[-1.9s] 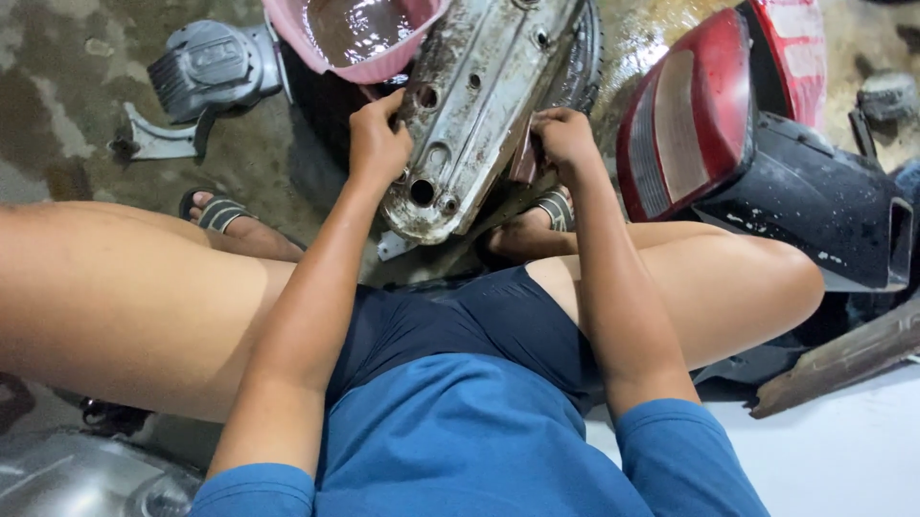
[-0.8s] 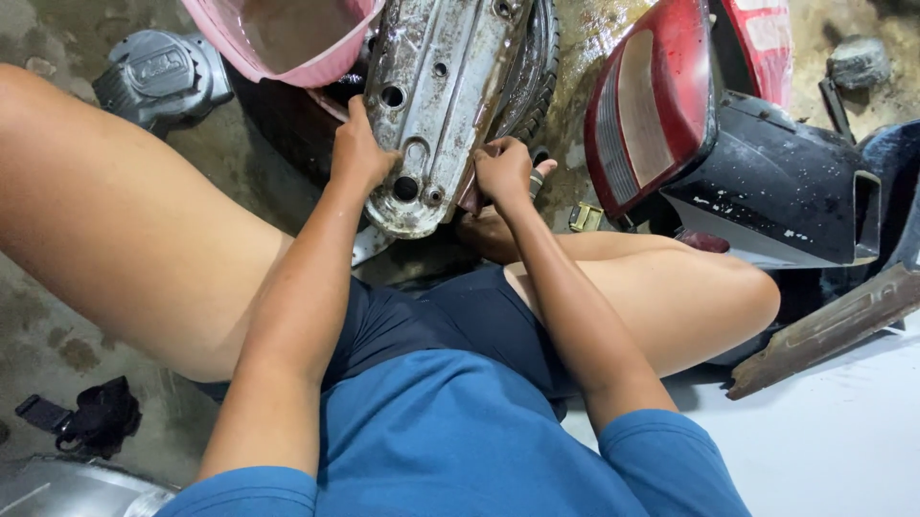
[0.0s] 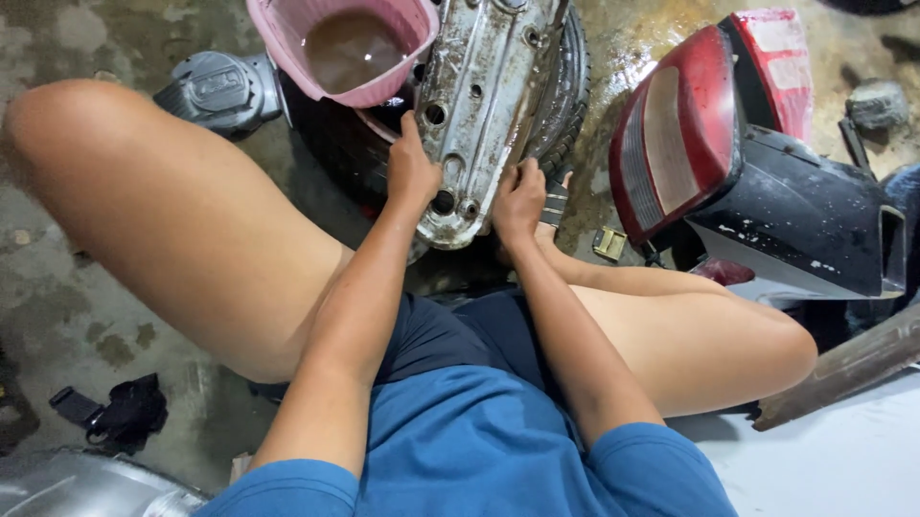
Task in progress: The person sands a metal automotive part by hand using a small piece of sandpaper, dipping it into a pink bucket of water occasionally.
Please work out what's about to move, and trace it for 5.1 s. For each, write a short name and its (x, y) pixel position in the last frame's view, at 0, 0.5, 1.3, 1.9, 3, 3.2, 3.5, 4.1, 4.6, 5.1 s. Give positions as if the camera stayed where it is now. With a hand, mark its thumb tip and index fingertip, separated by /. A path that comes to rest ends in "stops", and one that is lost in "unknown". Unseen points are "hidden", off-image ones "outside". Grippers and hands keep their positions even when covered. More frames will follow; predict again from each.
right hand: (513, 169)/(517, 172) (515, 161)/(519, 164) (521, 152)/(522, 156) (511, 167)/(514, 171) (523, 148)/(524, 154) (515, 166)/(514, 170) (515, 158)/(518, 162) (512, 166)/(516, 169) (512, 165)/(516, 168) (513, 158)/(519, 161)

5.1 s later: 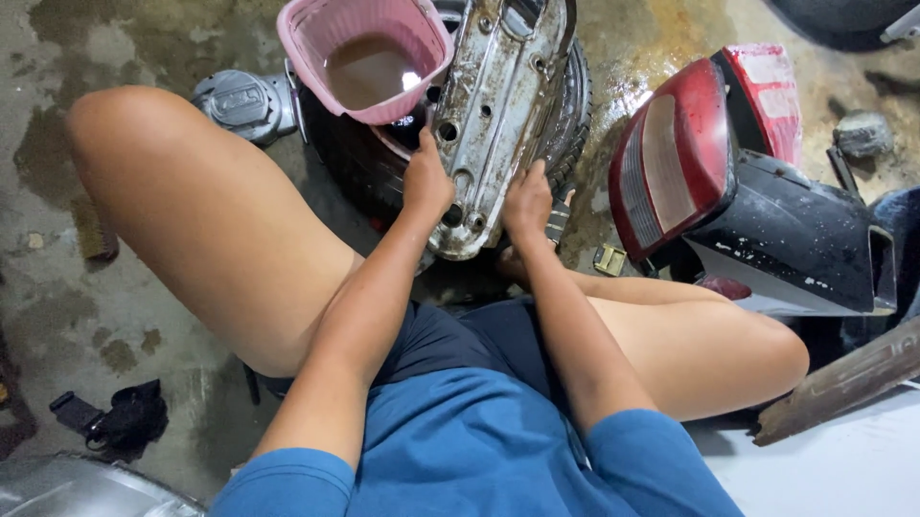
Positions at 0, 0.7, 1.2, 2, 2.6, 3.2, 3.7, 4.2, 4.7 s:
small brown sandpaper piece: hidden (530, 205) (514, 227) (516, 202) (522, 185) (507, 226) (508, 218) (528, 180) (528, 183)
right hand: (519, 174)/(524, 177) (538, 167)/(542, 171) (522, 186)/(524, 195) (518, 198)/(519, 196) (523, 178)/(525, 179) (515, 192)/(519, 191) (519, 184)/(518, 188) (525, 170)/(523, 173) (523, 178)/(522, 176)

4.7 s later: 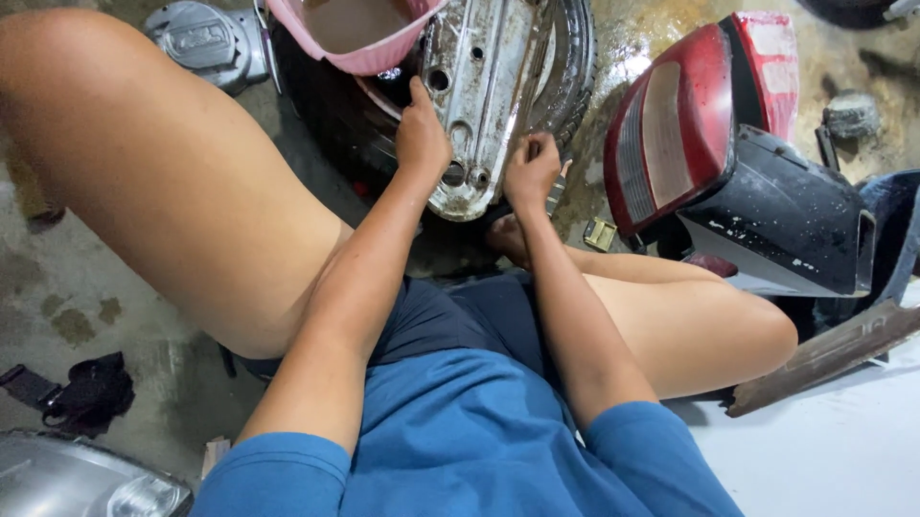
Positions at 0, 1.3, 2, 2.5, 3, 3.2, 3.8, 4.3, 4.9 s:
small brown sandpaper piece: (529, 151) (522, 163) (524, 173) (523, 173) (523, 165) (526, 166) (527, 140) (530, 133) (526, 132)
right hand: (524, 145)/(523, 143) (520, 155)/(520, 160) (518, 161)/(514, 168) (518, 160)/(515, 165) (518, 157)/(514, 163) (519, 157)/(516, 161) (526, 131)/(524, 134) (528, 126)/(526, 126) (528, 121)/(526, 123)

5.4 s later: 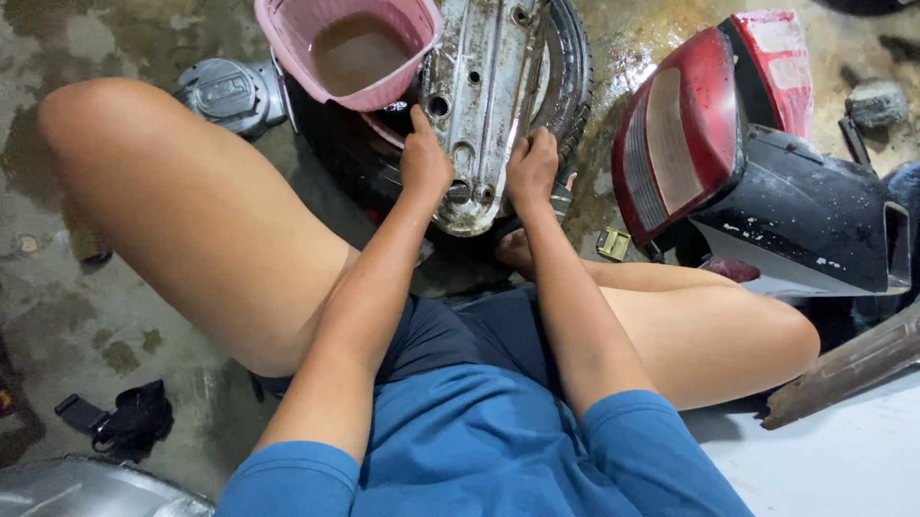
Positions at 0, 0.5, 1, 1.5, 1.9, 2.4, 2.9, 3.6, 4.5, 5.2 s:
long rusty silver metal cover: (482, 76) (482, 75) (479, 71) (478, 70) (481, 59) (476, 46) (482, 59) (488, 59) stops
small brown sandpaper piece: (526, 146) (527, 140) (527, 133) (524, 151) (526, 140) (536, 150) (534, 160) (538, 178) (535, 188) (537, 190)
left hand: (449, 159)/(413, 109) (448, 157)/(410, 106) (446, 155)/(407, 105) (439, 145)/(405, 97) (447, 134)/(411, 87) (451, 132)/(414, 98) (452, 140)/(418, 105) (457, 132)/(420, 98) (455, 134)/(420, 94) (455, 144)/(422, 109)
right hand: (526, 139)/(528, 141) (520, 155)/(520, 158) (523, 128)/(525, 129) (523, 142)/(524, 153) (522, 127)/(523, 132) (527, 135)/(526, 135) (527, 148)/(527, 151) (532, 164)/(527, 164) (527, 176)/(527, 177) (527, 177)/(526, 183)

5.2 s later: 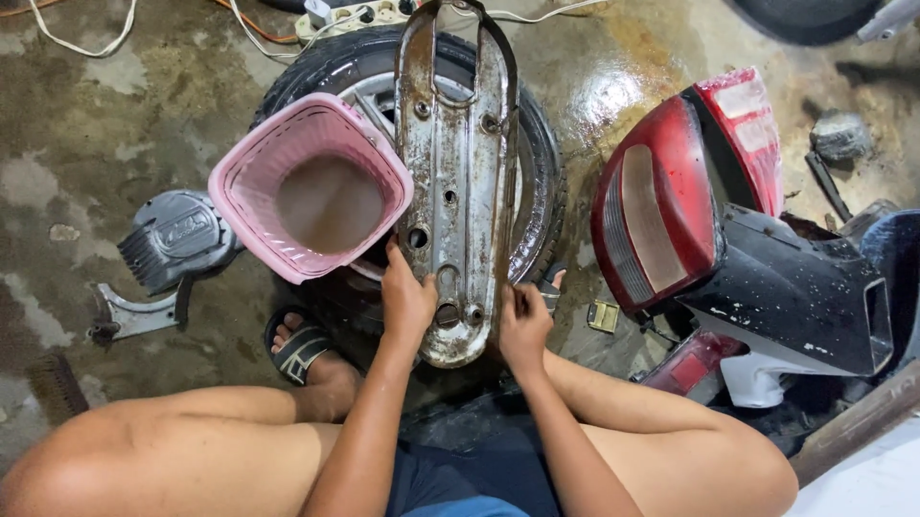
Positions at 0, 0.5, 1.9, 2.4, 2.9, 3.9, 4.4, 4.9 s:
small brown sandpaper piece: (519, 303) (519, 318) (522, 287) (518, 309) (520, 294) (516, 288) (512, 289) (517, 277)
right hand: (508, 290)/(508, 296) (509, 302)/(506, 313) (511, 271)/(511, 277) (510, 294)/(509, 306) (506, 278)/(509, 288) (502, 273)/(507, 282) (499, 275)/(504, 286) (506, 260)/(513, 272)

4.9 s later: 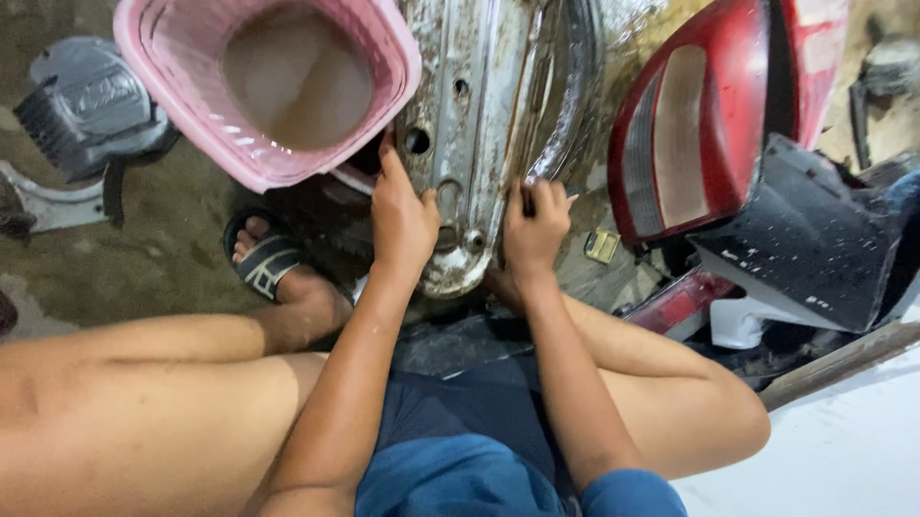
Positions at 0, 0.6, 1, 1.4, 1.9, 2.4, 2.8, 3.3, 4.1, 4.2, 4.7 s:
long rusty silver metal cover: (469, 89) (469, 93) (468, 87) (467, 85) (469, 88) (472, 96) (487, 93) (496, 91) (504, 97) (501, 95) (540, 112)
small brown sandpaper piece: (528, 203) (525, 218) (532, 215) (529, 242) (546, 259) (537, 276) (540, 259) (508, 257) hidden hidden hidden
left hand: (428, 190)/(387, 146) (428, 194)/(382, 146) (430, 189)/(383, 140) (433, 187)/(387, 136) (432, 185)/(385, 133) (418, 187)/(375, 126) (431, 179)/(407, 114) (446, 202)/(451, 121) (463, 181)/(442, 128) (455, 175)/(436, 124) (465, 176)/(468, 131)
right hand: (517, 181)/(524, 197) (510, 196)/(513, 213) (521, 192)/(521, 212) (517, 220)/(518, 235) (526, 256)/(545, 201) (529, 242)/(530, 239) (541, 227)/(538, 226) (490, 255)/(488, 205) (480, 257)/(474, 195) (484, 259)/(480, 197) (475, 273)/(474, 248)

